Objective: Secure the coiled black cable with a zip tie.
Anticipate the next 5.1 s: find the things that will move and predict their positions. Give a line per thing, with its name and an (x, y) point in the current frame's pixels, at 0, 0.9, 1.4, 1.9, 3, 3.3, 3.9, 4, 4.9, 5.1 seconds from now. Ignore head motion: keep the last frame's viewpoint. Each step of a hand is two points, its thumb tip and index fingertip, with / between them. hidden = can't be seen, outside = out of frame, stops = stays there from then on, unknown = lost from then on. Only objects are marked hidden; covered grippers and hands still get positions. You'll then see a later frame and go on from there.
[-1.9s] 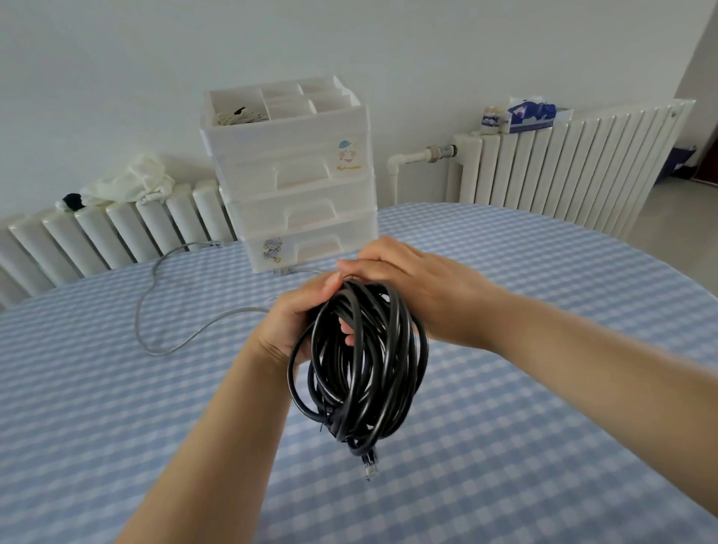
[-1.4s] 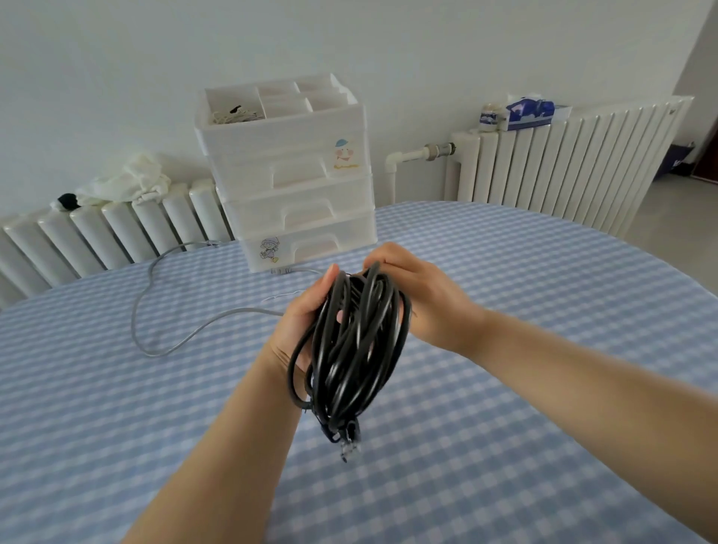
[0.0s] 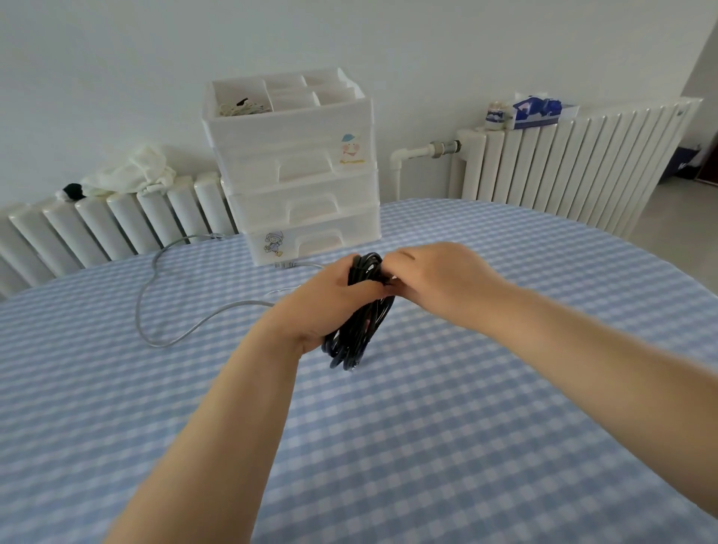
coiled black cable: (360, 314) (357, 311) (360, 304) (356, 306) (341, 230) (340, 226) (352, 240) (357, 245) (370, 285) (369, 291)
left hand: (396, 289)/(386, 283) (382, 290)/(383, 281) (381, 298)/(378, 278) (378, 292)/(382, 278) (385, 259)/(360, 192) (381, 255)/(357, 196) (362, 241)/(324, 187) (365, 242)/(331, 189) (378, 246)/(354, 211) (380, 249)/(356, 218)
right hand: (388, 288)/(396, 278) (376, 273)/(380, 276) (372, 273)/(382, 277) (377, 273)/(395, 285) (394, 252)/(399, 257) (395, 251)/(405, 250) (387, 230)/(398, 234) (383, 240)/(396, 221) (399, 252)/(396, 255) (394, 261)/(398, 265)

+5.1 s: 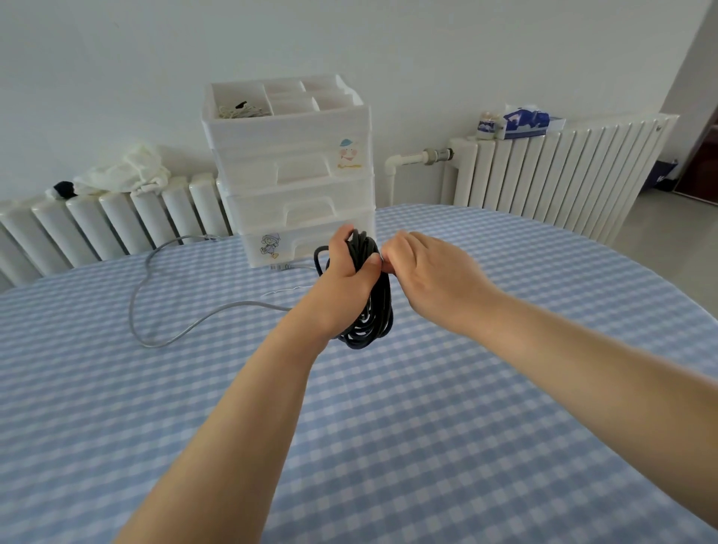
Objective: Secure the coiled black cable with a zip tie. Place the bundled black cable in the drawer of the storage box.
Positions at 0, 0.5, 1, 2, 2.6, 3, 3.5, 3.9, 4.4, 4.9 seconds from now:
coiled black cable: (368, 292) (365, 297) (365, 275) (342, 239) (338, 217) (350, 240) (326, 223) (350, 267) (347, 245) (350, 212)
left hand: (380, 251)/(355, 221) (379, 259)/(363, 226) (376, 254)/(361, 215) (373, 248)/(357, 194) (379, 259)/(382, 200) (364, 236)/(350, 194) (368, 252)/(368, 196) (345, 236)/(337, 202) (362, 250)/(342, 192) (285, 205)/(283, 210)
right hand: (393, 262)/(396, 267) (378, 270)/(393, 273) (381, 264)/(393, 287) (384, 248)/(396, 273) (390, 259)/(393, 261) (384, 248)/(393, 253) (375, 261)/(370, 269) (379, 251)/(370, 250) (344, 226)/(339, 251) (378, 192)/(369, 199)

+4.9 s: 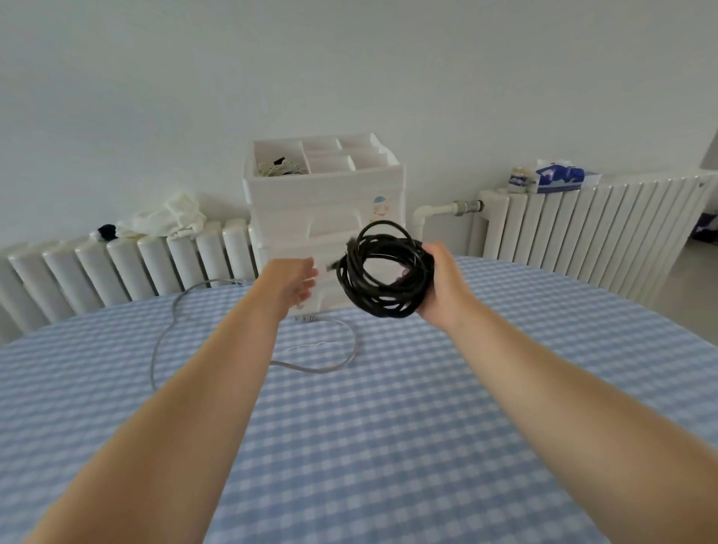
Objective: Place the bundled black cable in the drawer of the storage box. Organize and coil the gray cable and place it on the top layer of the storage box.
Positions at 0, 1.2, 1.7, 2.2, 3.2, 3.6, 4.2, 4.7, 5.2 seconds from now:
coiled black cable: (384, 273) (351, 248) (339, 258) (328, 264) (327, 268) (325, 260) (327, 259) (336, 259) (334, 252)
translucent white plastic drawer: (320, 255) (340, 292) (336, 295) (339, 298) (335, 298) (333, 289) (335, 290) (348, 286) (333, 268)
left hand: (316, 261)/(314, 265) (329, 283)/(347, 292) (328, 290)/(347, 294) (326, 288)/(341, 295) (329, 289)/(345, 295) (331, 278)/(342, 288) (343, 295)/(349, 284) (352, 292)/(358, 296) (307, 265)/(294, 249)
right hand: (413, 254)/(404, 260) (371, 221)/(364, 237) (351, 236)/(361, 243) (325, 255)/(349, 238) (334, 258)/(357, 263) (342, 233)/(356, 253) (325, 283)/(333, 260) (373, 293)/(343, 256) (348, 263)/(349, 239)

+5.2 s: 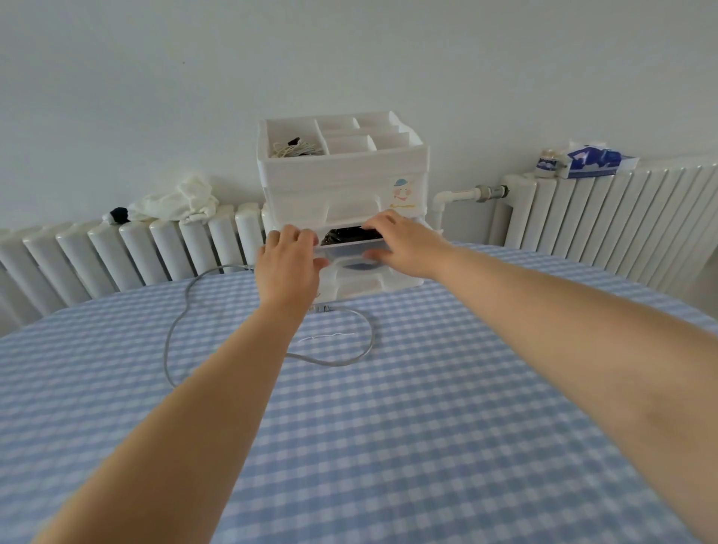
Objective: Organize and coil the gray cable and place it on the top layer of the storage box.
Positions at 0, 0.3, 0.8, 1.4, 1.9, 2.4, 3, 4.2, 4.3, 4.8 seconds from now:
gray network cable: (169, 376) (169, 376) (169, 376) (370, 368) (413, 415) (436, 497) (511, 456) (498, 417) (491, 405) (415, 351)
left hand: (323, 254)/(309, 237) (311, 252)/(302, 211) (329, 296)/(323, 305) (366, 281)/(352, 263) (353, 275)/(354, 280) (354, 260)/(365, 276) (410, 294)/(399, 300) (402, 265)/(421, 309) (397, 267)/(421, 299) (331, 246)/(378, 257)
right hand: (366, 252)/(366, 227) (371, 227)/(379, 214) (353, 271)/(370, 273) (403, 277)/(397, 277) (415, 320)/(407, 319) (393, 366)/(386, 376) (409, 349)/(404, 321) (450, 302)/(435, 349) (452, 303)/(432, 345) (407, 385)/(426, 321)

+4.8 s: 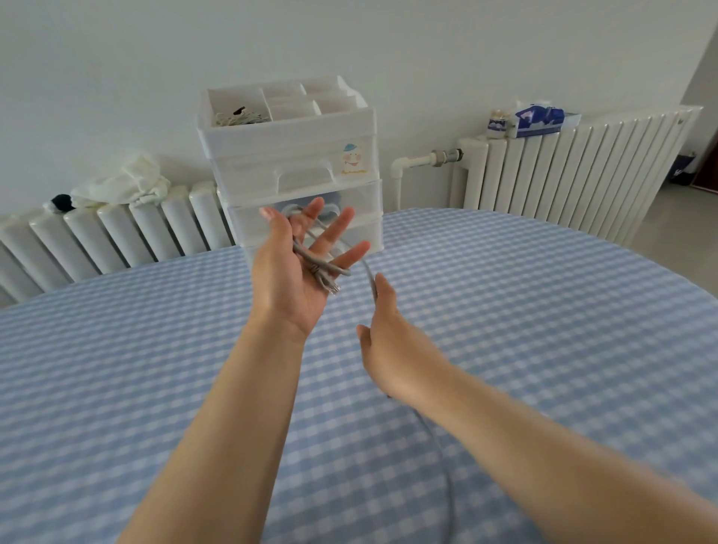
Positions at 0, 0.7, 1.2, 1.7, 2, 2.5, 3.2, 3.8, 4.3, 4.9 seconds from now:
gray network cable: (326, 267) (343, 247) (389, 307) (389, 301) (395, 292) (368, 276) (370, 350) (382, 306) (398, 306) (383, 321)
left hand: (272, 203)/(319, 211) (374, 247)/(367, 282) (378, 234)/(358, 282) (367, 222)/(366, 278) (368, 222)/(386, 264) (337, 228)/(351, 247) (367, 238)/(369, 249) (381, 261)/(384, 286) (376, 243)/(385, 284) (378, 261)/(384, 299)
right hand: (362, 332)/(377, 273) (365, 315)/(367, 297) (400, 247)/(381, 258) (408, 228)/(406, 280) (425, 227)/(402, 270) (386, 279)/(371, 273) (365, 335)/(342, 341) (415, 261)/(408, 248) (411, 259)/(411, 269) (388, 268)/(386, 286)

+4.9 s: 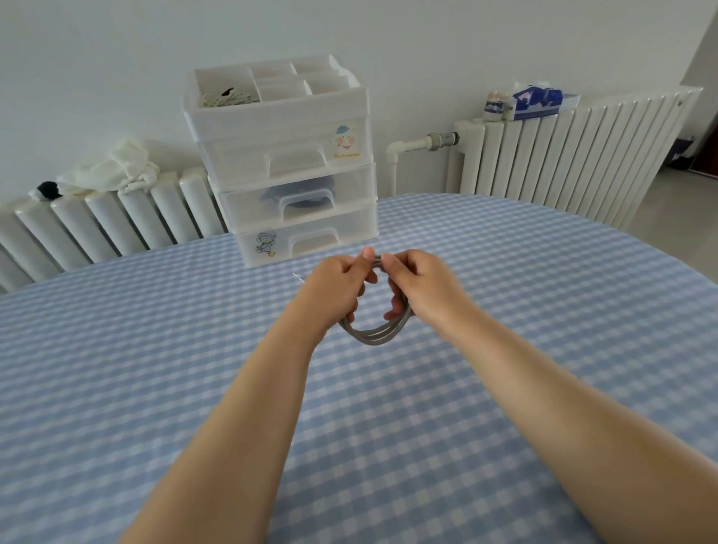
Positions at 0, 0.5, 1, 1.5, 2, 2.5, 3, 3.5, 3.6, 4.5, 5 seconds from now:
gray network cable: (376, 305) (365, 309) (299, 274) (312, 269) (341, 291) (340, 284) (364, 282) (367, 287) (367, 304) (320, 296) (321, 299)
thin white cable tie: (298, 278) (298, 278) (298, 278) (308, 259) (317, 241) (320, 280) (341, 266) (342, 241) (354, 239) (350, 244) (346, 247)
left hand: (371, 245)/(377, 284) (355, 257)/(354, 289) (271, 233)/(285, 257) (281, 234)/(295, 255) (318, 241)/(324, 274) (316, 237)/(327, 270) (342, 221)/(352, 265) (346, 225)/(350, 269) (357, 234)/(353, 279) (364, 253)/(342, 276) (364, 254)/(350, 292)
right hand: (382, 253)/(380, 271) (376, 264)/(368, 275) (339, 296)/(334, 293) (350, 297)/(348, 280) (354, 273)/(359, 274) (364, 229)/(360, 233) (369, 252)/(350, 266) (362, 271)/(359, 279) (372, 260)/(367, 268) (342, 249)/(336, 246) (338, 256)/(333, 254)

